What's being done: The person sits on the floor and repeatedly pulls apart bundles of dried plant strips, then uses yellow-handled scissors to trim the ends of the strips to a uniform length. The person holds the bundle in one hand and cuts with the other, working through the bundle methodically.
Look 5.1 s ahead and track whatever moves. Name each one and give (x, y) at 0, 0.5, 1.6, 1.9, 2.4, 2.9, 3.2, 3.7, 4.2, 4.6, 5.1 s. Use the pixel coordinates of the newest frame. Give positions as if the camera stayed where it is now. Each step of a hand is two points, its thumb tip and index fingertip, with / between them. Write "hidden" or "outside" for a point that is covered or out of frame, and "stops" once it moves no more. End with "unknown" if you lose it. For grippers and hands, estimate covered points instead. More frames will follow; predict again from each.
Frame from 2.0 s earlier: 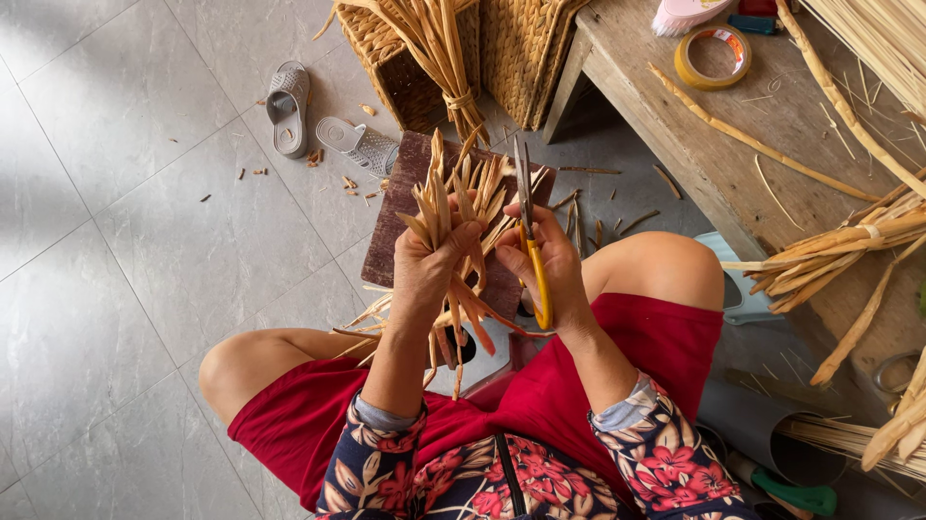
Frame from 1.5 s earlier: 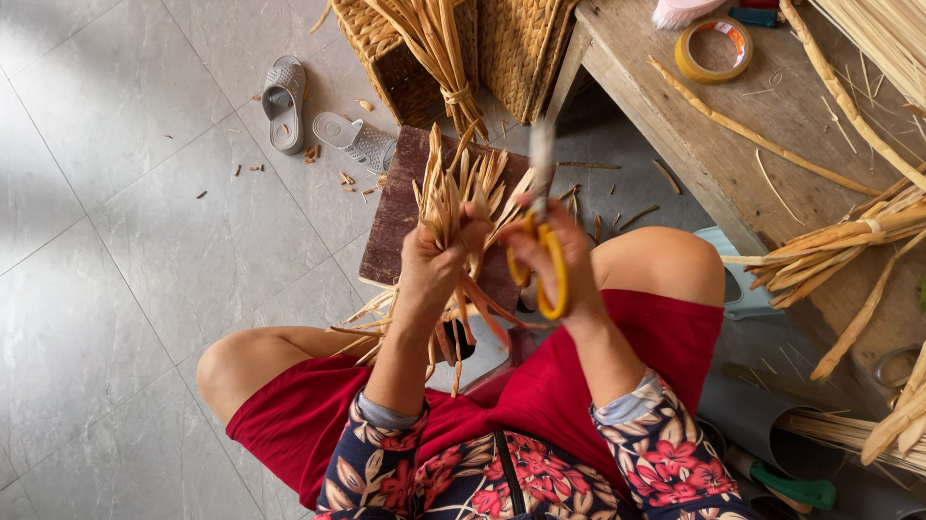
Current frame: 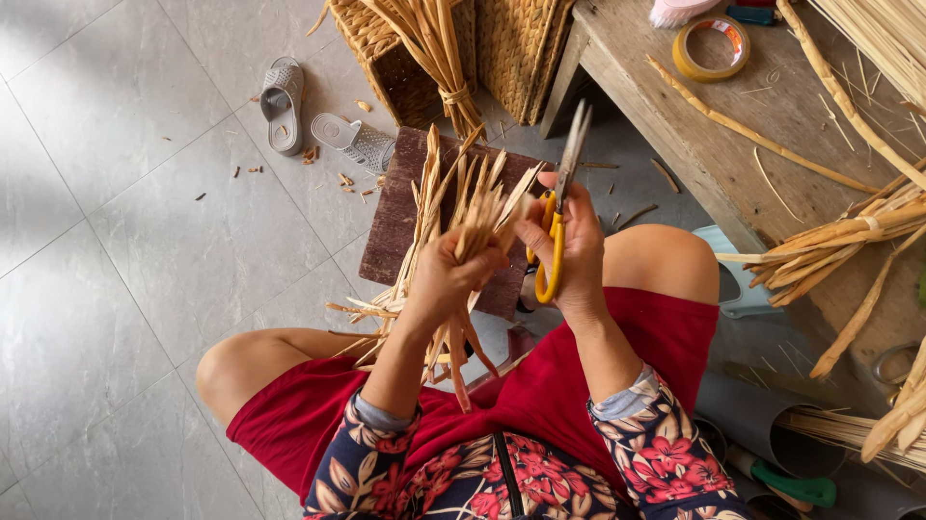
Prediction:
yellow-handled scissors: (556, 211) (526, 237) (503, 260) (507, 255) (523, 253) (506, 259) (504, 260) (504, 261) (505, 260) (526, 242) (599, 188)
bundle of short dried plant strips: (460, 272) (456, 258) (449, 258) (452, 260) (446, 268) (442, 256) (444, 257) (445, 255) (447, 255) (440, 258) (449, 230)
left hand: (495, 251)/(497, 244) (480, 227)/(480, 227) (468, 223)/(467, 221) (473, 229)/(473, 223) (461, 243)/(490, 229) (457, 226)/(461, 219) (462, 226)/(465, 221) (468, 224)/(470, 220) (469, 225)/(470, 220) (454, 221)/(464, 224) (480, 177)/(473, 189)
right hand: (517, 226)/(542, 184) (492, 248)/(511, 201) (473, 272)/(480, 227) (477, 266)/(488, 223) (506, 270)/(485, 233) (478, 277)/(480, 232) (478, 276)/(476, 235) (484, 277)/(475, 233) (490, 274)/(475, 237) (508, 248)/(503, 226) (582, 206)/(604, 169)

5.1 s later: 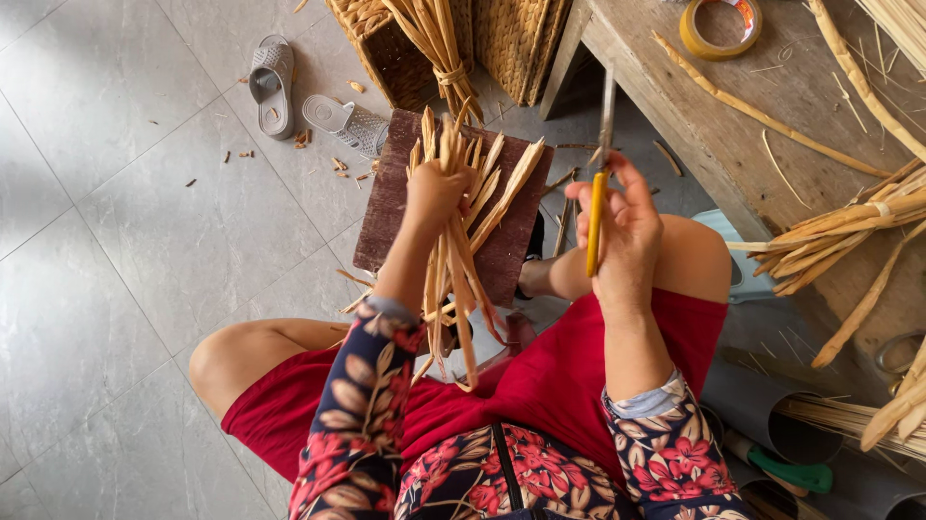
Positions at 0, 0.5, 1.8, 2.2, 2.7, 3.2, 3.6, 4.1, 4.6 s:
yellow-handled scissors: (600, 173) (577, 193) (486, 241) (486, 245) (491, 243) (587, 193) (627, 186) (621, 188) (576, 180)
bundle of short dried plant strips: (446, 217) (452, 216) (441, 243) (443, 247) (441, 248) (425, 246) (457, 212) (483, 227) (453, 243)
left hand: (477, 162)/(470, 174) (476, 164)/(470, 170) (454, 200)/(459, 213) (457, 207)/(460, 214) (459, 210)/(460, 218) (426, 200)/(443, 209) (489, 166)/(485, 173) (519, 184)/(501, 174) (483, 215)/(486, 203)
right hand: (583, 192)/(606, 153) (554, 206)/(580, 167) (470, 262)/(490, 210) (469, 263)/(490, 211) (468, 262)/(488, 212) (567, 203)/(580, 172) (637, 190)/(622, 164) (627, 191)/(612, 168) (551, 205)/(569, 156)

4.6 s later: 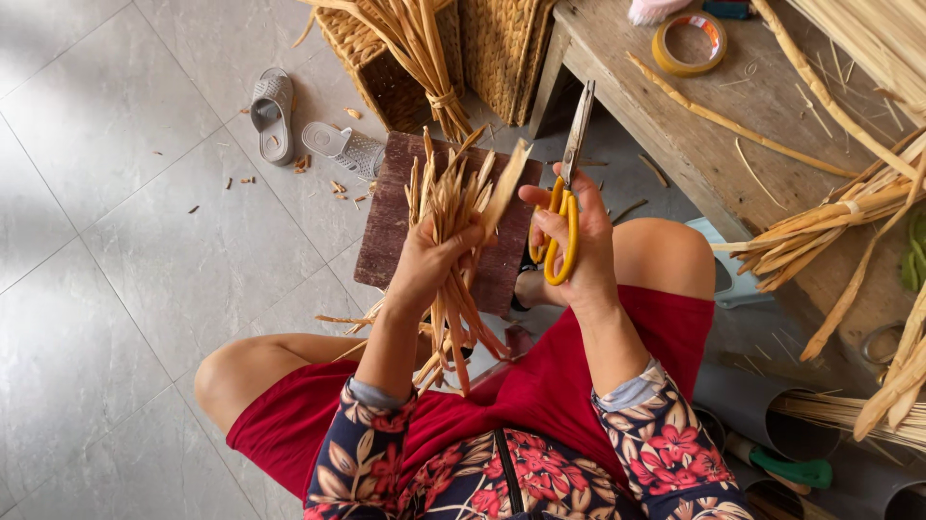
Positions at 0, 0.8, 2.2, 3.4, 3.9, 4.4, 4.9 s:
yellow-handled scissors: (564, 191) (515, 214) (510, 257) (515, 251) (506, 261) (506, 262) (527, 248)
left hand: (477, 228)/(480, 216) (458, 227)/(456, 218) (478, 237)/(477, 241) (463, 232)/(465, 225) (467, 231)/(466, 225) stops
right hand: (541, 215)/(557, 169) (492, 230)/(497, 181) (491, 273)/(491, 223) (494, 268)/(488, 229) (484, 279)/(481, 232) (486, 278)/(482, 235) (515, 249)/(506, 224)

